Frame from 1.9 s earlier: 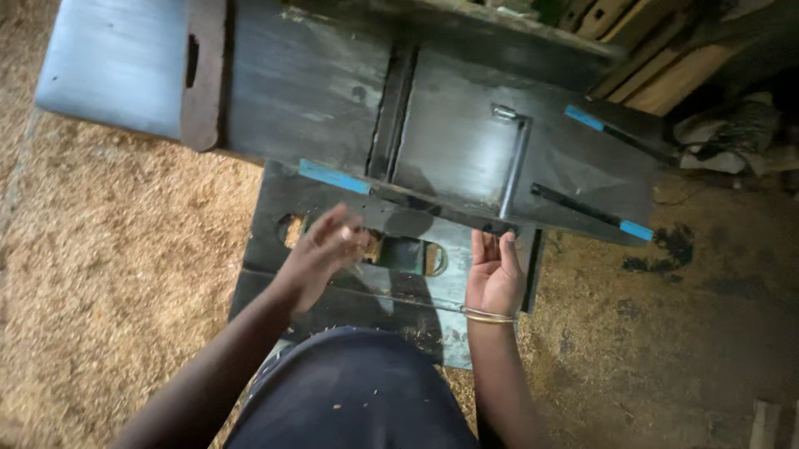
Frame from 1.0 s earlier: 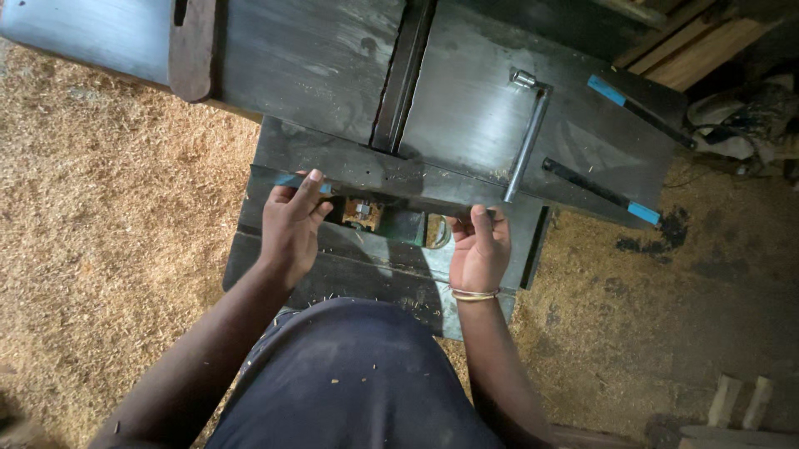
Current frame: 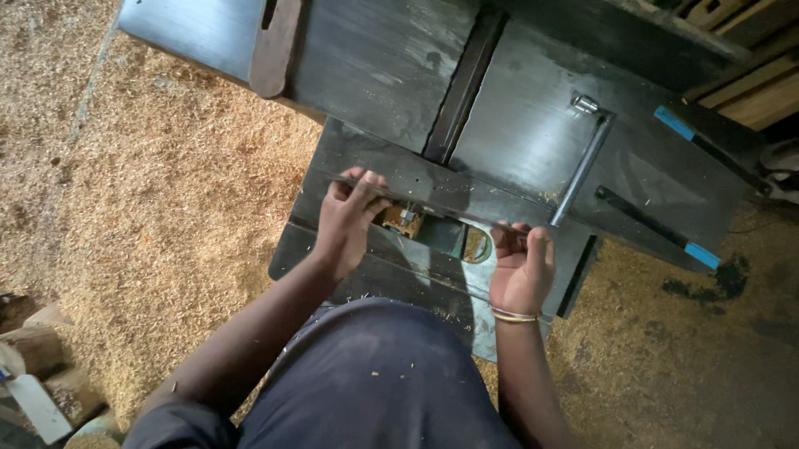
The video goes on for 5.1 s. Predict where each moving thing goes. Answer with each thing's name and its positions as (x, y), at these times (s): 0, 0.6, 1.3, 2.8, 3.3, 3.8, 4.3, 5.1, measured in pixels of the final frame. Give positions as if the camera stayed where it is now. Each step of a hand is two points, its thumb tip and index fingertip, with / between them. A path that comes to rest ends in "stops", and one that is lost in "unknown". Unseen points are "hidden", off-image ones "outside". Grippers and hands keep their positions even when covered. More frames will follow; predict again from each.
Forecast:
long steel blade with a blue end: (439, 211) (402, 196) (372, 225) (469, 131) (481, 113) stops
left hand: (372, 178)/(364, 170) (364, 164)/(364, 155) (416, 260)/(418, 262) (470, 123)/(474, 128) (451, 116)/(447, 109) (435, 118)/(433, 105) (434, 115)/(433, 105) (487, 101)/(482, 79)
right hand: (536, 234)/(532, 234) (496, 255)/(499, 246) (434, 277)/(430, 260) (458, 175)/(461, 173) (474, 157)/(480, 159) (473, 156)/(478, 158) (471, 158)/(478, 159) (466, 144)/(470, 143)

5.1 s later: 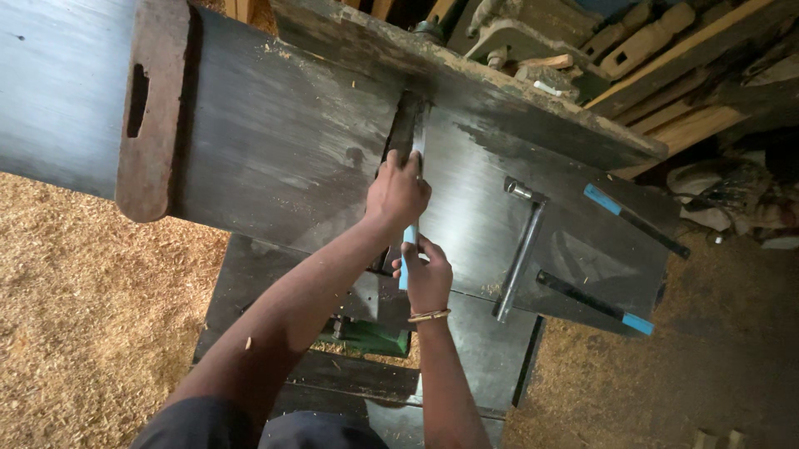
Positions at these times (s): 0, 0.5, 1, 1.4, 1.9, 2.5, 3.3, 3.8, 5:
long steel blade with a blue end: (413, 196) (420, 196) (414, 224) (416, 227) (410, 221) (406, 207) (401, 187) stops
left hand: (422, 182)/(413, 151) (430, 181)/(409, 176) (388, 219)/(367, 167) (382, 218)/(367, 169) (384, 218)/(373, 170) (380, 211)/(370, 173) (411, 180)/(401, 148) (401, 180)/(402, 156) (400, 181)/(401, 152)
right hand: (405, 242)/(408, 233) (415, 245)/(414, 236) (413, 265)/(407, 259) (412, 266)/(404, 276) (403, 260)/(395, 260) (397, 244)/(388, 252) (387, 237)/(391, 232) (379, 256)/(390, 249) (373, 251)/(380, 246)

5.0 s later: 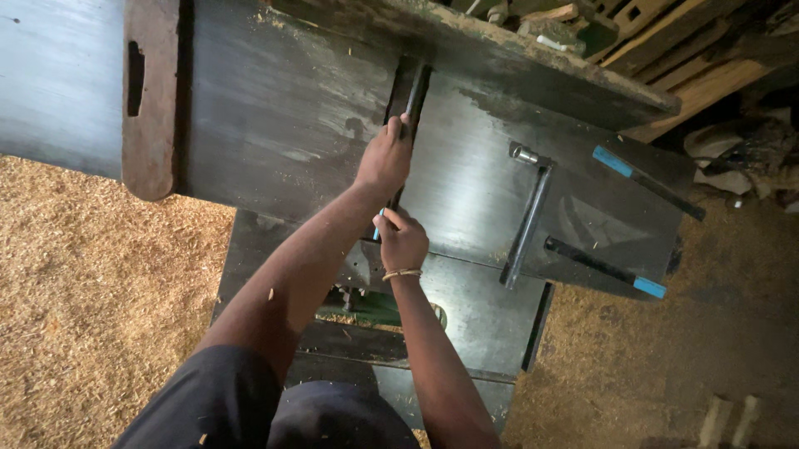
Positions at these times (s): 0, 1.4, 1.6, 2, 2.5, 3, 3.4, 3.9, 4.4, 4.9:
long steel blade with a blue end: (398, 156) (399, 155) (397, 158) (397, 152) (398, 155) (397, 155) (401, 151) (400, 151) (405, 139) (407, 149)
left hand: (400, 146)/(401, 115) (409, 111)/(409, 89) (414, 105)/(408, 87) (409, 114)/(405, 106) (409, 111)/(406, 89) (411, 111)/(407, 93) (414, 109)/(410, 88) (417, 101)/(412, 88) (376, 194)/(381, 166) (368, 213)/(377, 196)
right hand: (376, 217)/(382, 212) (377, 231)/(381, 235) (379, 230)/(381, 232) (380, 233)/(383, 234) (380, 233)/(383, 233) (380, 234)/(383, 233) (378, 230)/(383, 230) (375, 226)/(381, 228) (381, 227)/(387, 227) (389, 231)/(390, 230)

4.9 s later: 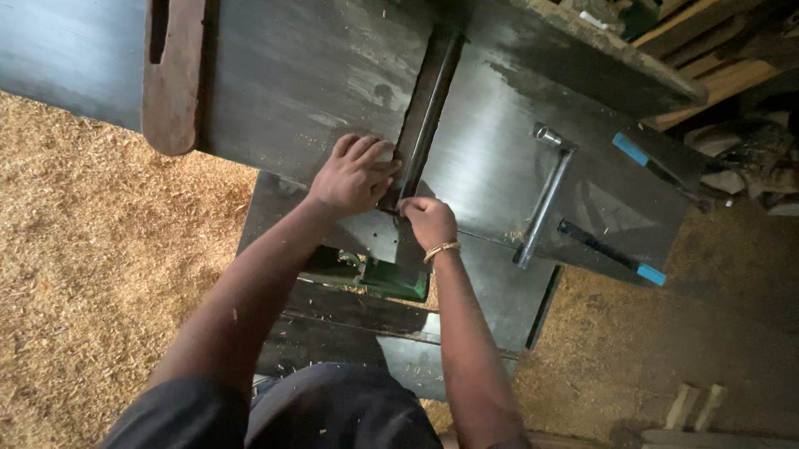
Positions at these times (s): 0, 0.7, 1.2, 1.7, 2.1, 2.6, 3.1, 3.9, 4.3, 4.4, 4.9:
left hand: (387, 181)/(397, 165) (385, 183)/(393, 173) (390, 184)/(399, 168) (391, 183)/(404, 163) (393, 186)/(405, 172) (382, 190)/(397, 173) (374, 167)/(376, 154) (316, 239)/(315, 211) stops
right hand: (402, 203)/(401, 203) (403, 200)/(407, 201) (465, 47)/(467, 50) (464, 39)/(466, 56) (460, 37)/(466, 57) (464, 37)/(466, 54) (415, 202)/(414, 200) (403, 200)/(407, 202) stops

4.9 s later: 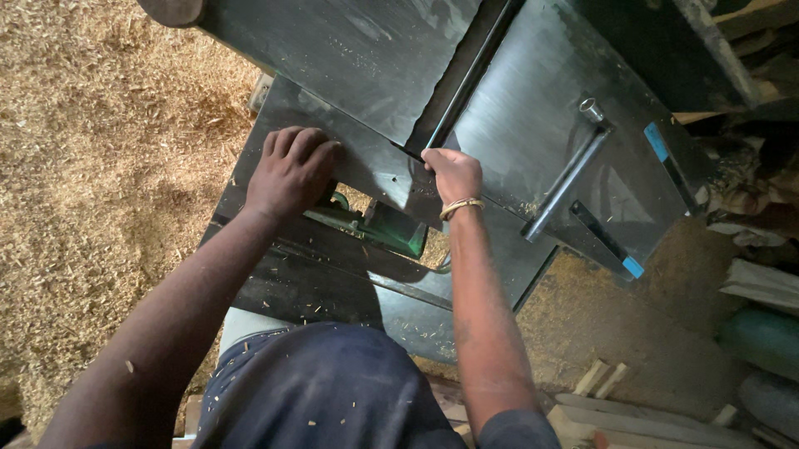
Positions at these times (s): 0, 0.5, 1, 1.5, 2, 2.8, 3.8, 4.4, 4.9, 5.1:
long steel blade with a blue end: (469, 74) (469, 71) (468, 73) (480, 55) (475, 73) (477, 80) (474, 44) (472, 50) stops
right hand: (428, 152)/(427, 158) (426, 152)/(427, 163) (425, 151)/(426, 160) (468, 117)/(464, 121) outside/(528, 0) outside (432, 137)/(433, 140) (430, 138)/(431, 143) stops

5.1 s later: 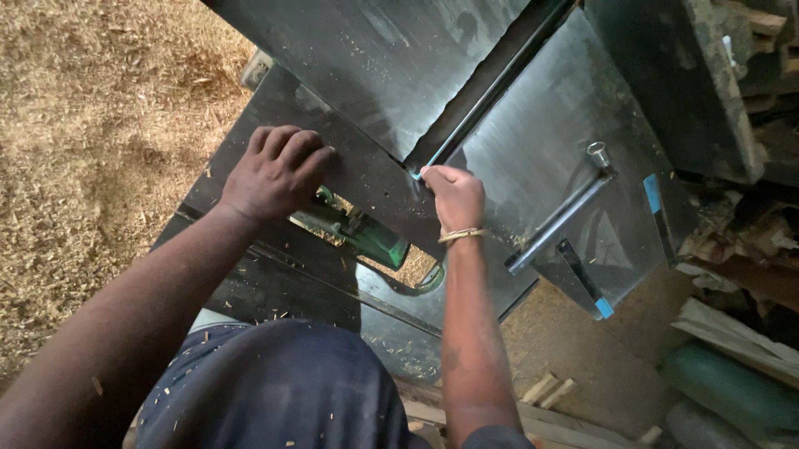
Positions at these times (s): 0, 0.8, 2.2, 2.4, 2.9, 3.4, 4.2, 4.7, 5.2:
left hand: (315, 178)/(332, 146) (316, 181)/(332, 142) (407, 175)/(406, 170) (407, 173)/(405, 171) (410, 174)/(406, 173) (413, 178)/(411, 174) stops
right hand: (427, 168)/(426, 167) (429, 162)/(429, 165) (517, 83)/(511, 94) (540, 36)/(537, 46) (537, 38)/(535, 50) (541, 37)/(536, 47) (540, 29)/(537, 45) (539, 34)/(536, 44) (538, 36)/(535, 49)

